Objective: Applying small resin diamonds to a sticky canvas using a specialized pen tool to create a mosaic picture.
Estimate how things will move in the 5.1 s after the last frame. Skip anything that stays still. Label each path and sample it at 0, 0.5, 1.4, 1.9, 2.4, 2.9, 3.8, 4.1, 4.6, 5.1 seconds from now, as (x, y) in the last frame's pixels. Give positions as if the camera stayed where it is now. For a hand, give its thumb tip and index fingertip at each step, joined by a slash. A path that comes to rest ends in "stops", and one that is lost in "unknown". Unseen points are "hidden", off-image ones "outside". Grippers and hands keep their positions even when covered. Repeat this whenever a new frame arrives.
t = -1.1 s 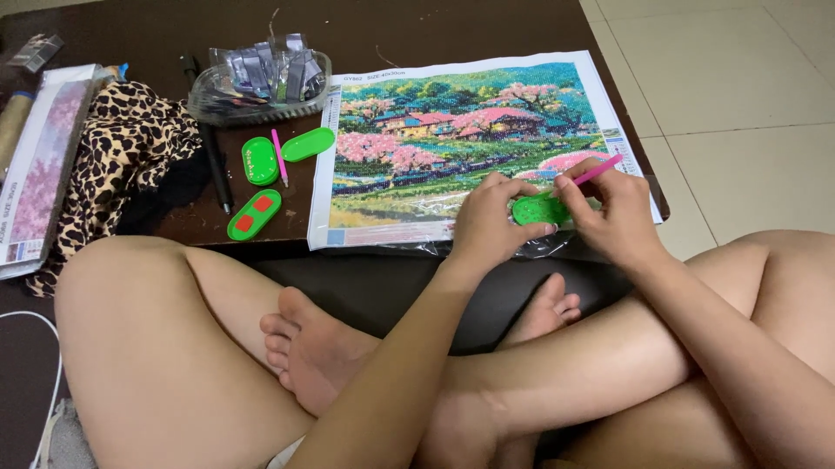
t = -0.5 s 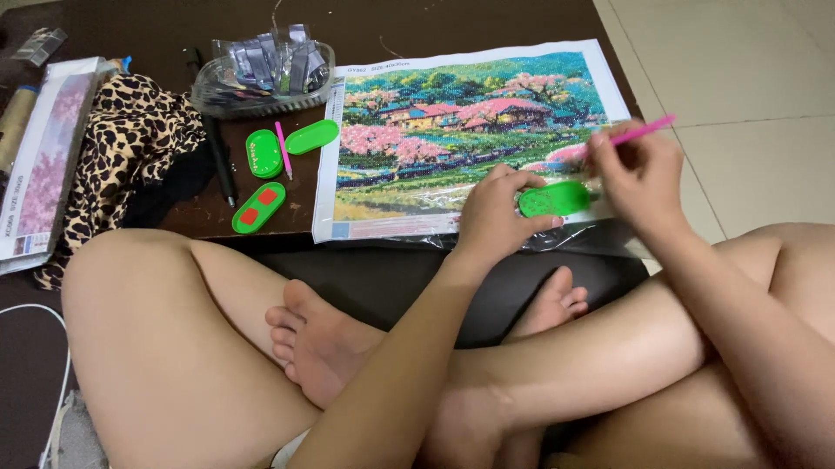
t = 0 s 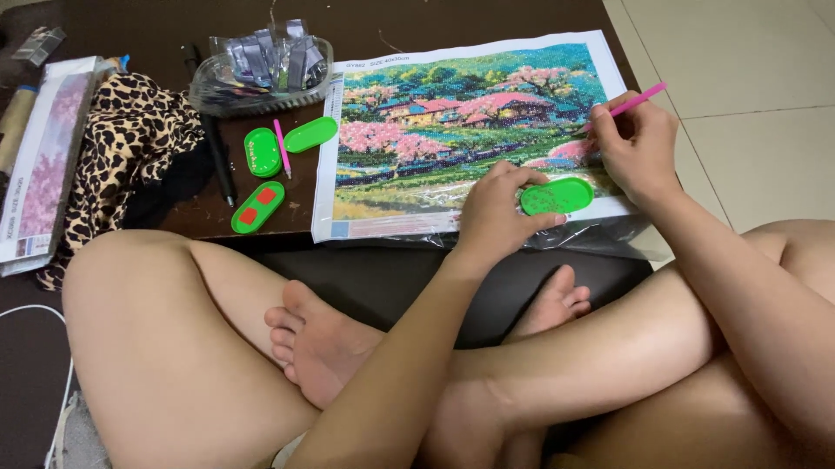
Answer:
pink diamond painting pen: (629, 104) (622, 104) (630, 108) (631, 107) (627, 109) (616, 160) (611, 161) (655, 106) (633, 100) (619, 97)
right hand: (597, 113)/(596, 120) (594, 117)/(593, 125) (601, 115)/(600, 121) (602, 114)/(601, 117) (599, 116)/(598, 121) (587, 166)/(585, 169) (580, 166)/(581, 171) (620, 111)/(619, 115) (604, 109)/(602, 113) (598, 109)/(597, 115)

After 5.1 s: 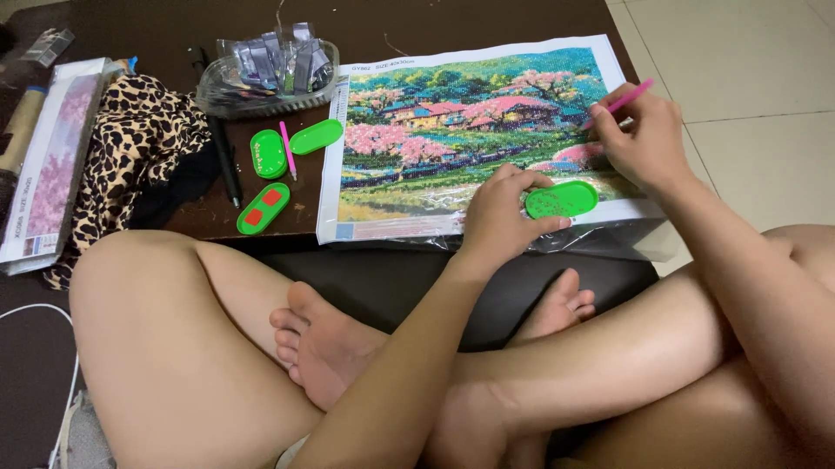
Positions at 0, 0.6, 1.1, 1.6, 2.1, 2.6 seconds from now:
pink diamond painting pen: (621, 100) (625, 139) (593, 157) (586, 150) (578, 146) (565, 142)
left hand: (563, 226)/(547, 189) (561, 223)/(545, 188) (558, 228)/(544, 191) (557, 233)/(546, 194) (557, 243)/(545, 203) (558, 236)/(542, 201)
right hand: (600, 112)/(599, 118) (606, 130)/(595, 120) (578, 142)/(565, 139) (571, 135)/(567, 135) (566, 137)/(569, 144) (557, 140)/(571, 150)

